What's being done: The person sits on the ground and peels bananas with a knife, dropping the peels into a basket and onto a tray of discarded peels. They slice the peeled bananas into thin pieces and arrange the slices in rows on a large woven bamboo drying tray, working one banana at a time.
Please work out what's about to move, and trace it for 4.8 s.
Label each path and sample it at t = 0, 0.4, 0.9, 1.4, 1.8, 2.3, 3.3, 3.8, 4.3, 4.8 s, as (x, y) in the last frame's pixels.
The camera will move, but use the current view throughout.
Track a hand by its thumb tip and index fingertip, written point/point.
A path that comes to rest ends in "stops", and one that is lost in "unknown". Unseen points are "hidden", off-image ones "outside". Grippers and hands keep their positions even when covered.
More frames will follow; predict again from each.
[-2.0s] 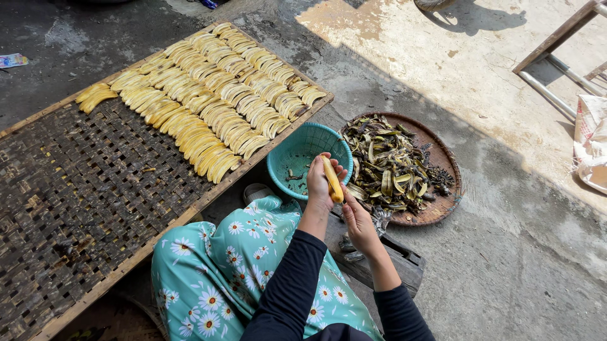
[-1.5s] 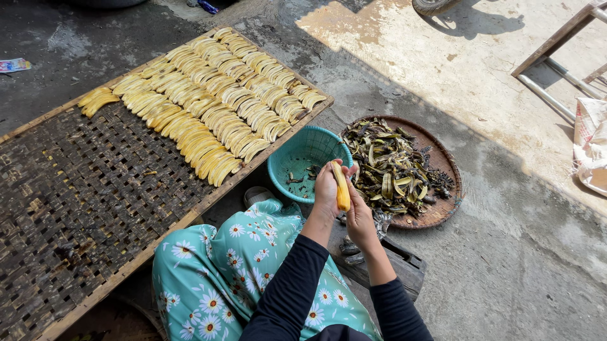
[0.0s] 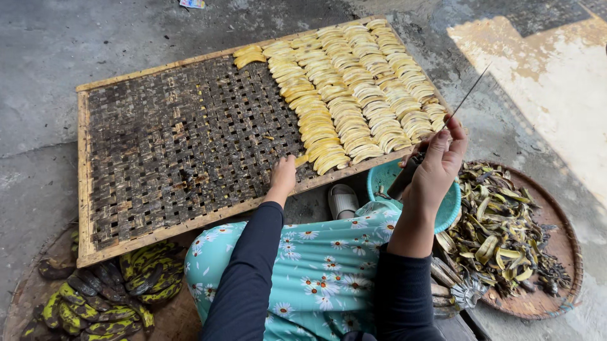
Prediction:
kitchen knife: (440, 131) (434, 134) (413, 138) (420, 137) (413, 139) (434, 152) outside (459, 330) (436, 312) (433, 314)
peeled yellow banana, sliced lengthwise: (297, 162) (303, 174) (306, 168) (307, 164) (302, 171) (304, 171) (296, 173) stops
dark banana bunch with stem crown: (457, 290) (457, 290) (457, 290) (457, 290) (457, 290) (457, 290) (452, 283) (452, 279) (446, 282) (444, 284)
left hand: (294, 165)/(294, 156) (300, 173)/(300, 168) (305, 163)/(302, 153) (296, 144)/(294, 138) (298, 162)/(293, 152) (293, 161)/(298, 155) (440, 302)/(439, 294) (425, 295)/(429, 279) (407, 289)/(417, 277) (405, 293)/(415, 277)
right hand: (449, 129)/(453, 114) (438, 134)/(443, 120) (419, 132)/(420, 122) (425, 132)/(424, 122) (419, 133)/(418, 123) (446, 156)/(440, 141) outside (458, 340)/(465, 330) (436, 324)/(440, 311) (433, 330)/(438, 314)

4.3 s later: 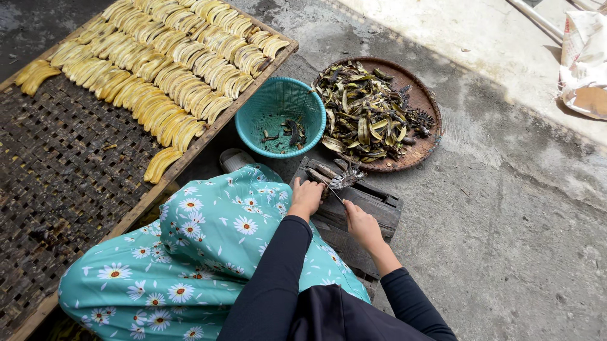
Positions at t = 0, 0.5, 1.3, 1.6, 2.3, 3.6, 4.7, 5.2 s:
kitchen knife: (342, 203) (342, 205) (352, 216) (358, 218) (360, 226) (352, 212) (353, 209) (345, 204)
dark banana bunch with stem crown: (343, 176) (343, 178) (348, 185) (350, 187) (349, 184) (350, 187) (348, 189) (345, 182)
pair of small dark bananas: hidden hidden (326, 204) (332, 205) (318, 163) (272, 129) stops
left hand: (321, 200)/(323, 187) (321, 205)/(322, 187) (334, 219)/(329, 200) (335, 210)/(333, 200) (330, 171)/(325, 173) (335, 207)/(333, 190) (331, 214)/(329, 197) (330, 214)/(329, 196)
right hand: (346, 211)/(345, 199) (348, 217)/(346, 203) (360, 233)/(360, 222) (367, 232)/(367, 226) (361, 236)/(367, 238) (354, 222)/(358, 223) (352, 217)/(356, 219) (347, 212)/(350, 213)

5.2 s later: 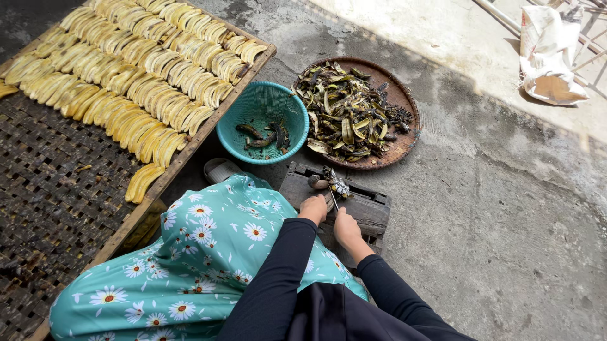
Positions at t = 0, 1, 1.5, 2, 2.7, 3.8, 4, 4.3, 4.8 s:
kitchen knife: (336, 206) (363, 191) (338, 166) (341, 157) (353, 155) (390, 63) (383, 72) (321, 135) (330, 144)
curved brown unpeeled banana: (320, 201) (322, 223) stops
small grey-brown banana: (322, 196) (340, 161) (325, 157) (321, 154) (330, 153) (321, 138) (316, 136) stops
left hand: (321, 217)/(318, 199) (344, 164)/(347, 164) (336, 153)/(338, 159) (336, 153)/(334, 153) (335, 164)/(344, 159) (327, 139)/(329, 130) (322, 136)/(313, 123) (319, 133)/(313, 119) (311, 133)/(308, 121)
right hand: (339, 214)/(342, 214) (365, 203)/(363, 186) (340, 176)/(351, 152) (341, 167)/(354, 152) (351, 156)/(352, 152) (386, 60)/(406, 63) (380, 67)/(400, 56) (326, 136)/(327, 102) (333, 131)/(318, 124)

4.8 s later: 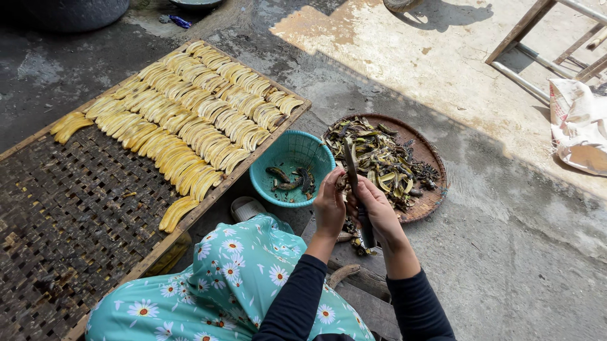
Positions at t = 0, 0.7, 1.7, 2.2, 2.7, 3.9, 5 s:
kitchen knife: (358, 194) (387, 187) (354, 199) (357, 195) (418, 156) (383, 185) (383, 251)
small grey-brown banana: (342, 182) (330, 180) (344, 186) (348, 188) (365, 205) (351, 186) hidden
left hand: (340, 183)/(338, 171) (322, 174)/(332, 173) (339, 179)/(347, 173) (343, 181)/(353, 181) (357, 195)/(370, 185) (353, 188)/(346, 177) (337, 244)/(333, 235)
right hand: (361, 182)/(347, 174) (376, 184)/(389, 156) (357, 207)/(353, 181) (359, 201)/(355, 181) (421, 148)/(411, 144) (357, 190)/(363, 182) (378, 249)/(380, 242)

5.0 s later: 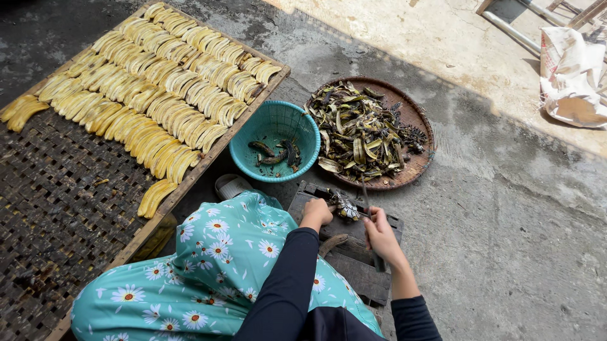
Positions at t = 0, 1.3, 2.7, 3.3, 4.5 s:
kitchen knife: (370, 220) (338, 216) (346, 175) (400, 93) (406, 140)
small brown-skinned banana with yellow flesh: (324, 207) (327, 200) (331, 157) (356, 193) (295, 144)
left hand: (326, 215)/(321, 207) (334, 200)/(329, 204) (337, 163)/(338, 153) (352, 192)/(365, 181) (290, 146)/(291, 133)
right hand: (365, 218)/(367, 210) (341, 228)/(343, 224) (348, 178)/(350, 171) (395, 95)/(407, 94) (389, 124)/(388, 123)

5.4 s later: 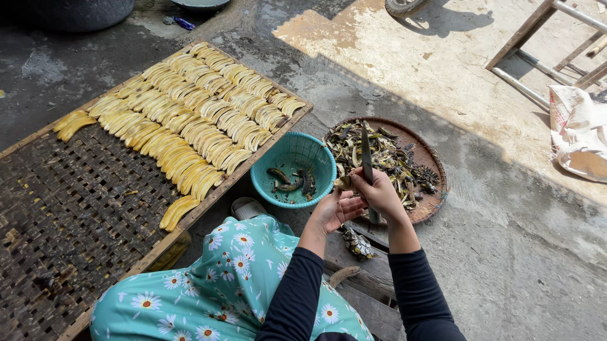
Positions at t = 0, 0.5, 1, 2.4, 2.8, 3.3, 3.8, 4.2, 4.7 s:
kitchen knife: (369, 173) (389, 159) (412, 153) (310, 205) (297, 192) (224, 144) (198, 134) (175, 133) (194, 127)
small brown-skinned banana with yellow flesh: (345, 184) (364, 191) (325, 196) (303, 197) (296, 195) (171, 154) (167, 187) (179, 200) (163, 197)
left hand: (336, 179)/(352, 183) (352, 194)/(354, 172) (313, 174)/(328, 171) (288, 180)/(297, 179) (277, 177)/(291, 173) (184, 155)/(189, 152) (165, 190)/(162, 181) (172, 196)/(173, 191) (160, 182)/(152, 183)
right hand: (353, 178)/(350, 179) (368, 165)/(366, 167) (393, 147)/(414, 132) (313, 212)/(309, 192) (302, 204)/(297, 182) (215, 153)/(196, 117) (191, 143)/(197, 115) (169, 145)/(174, 115) (189, 140)/(196, 113)

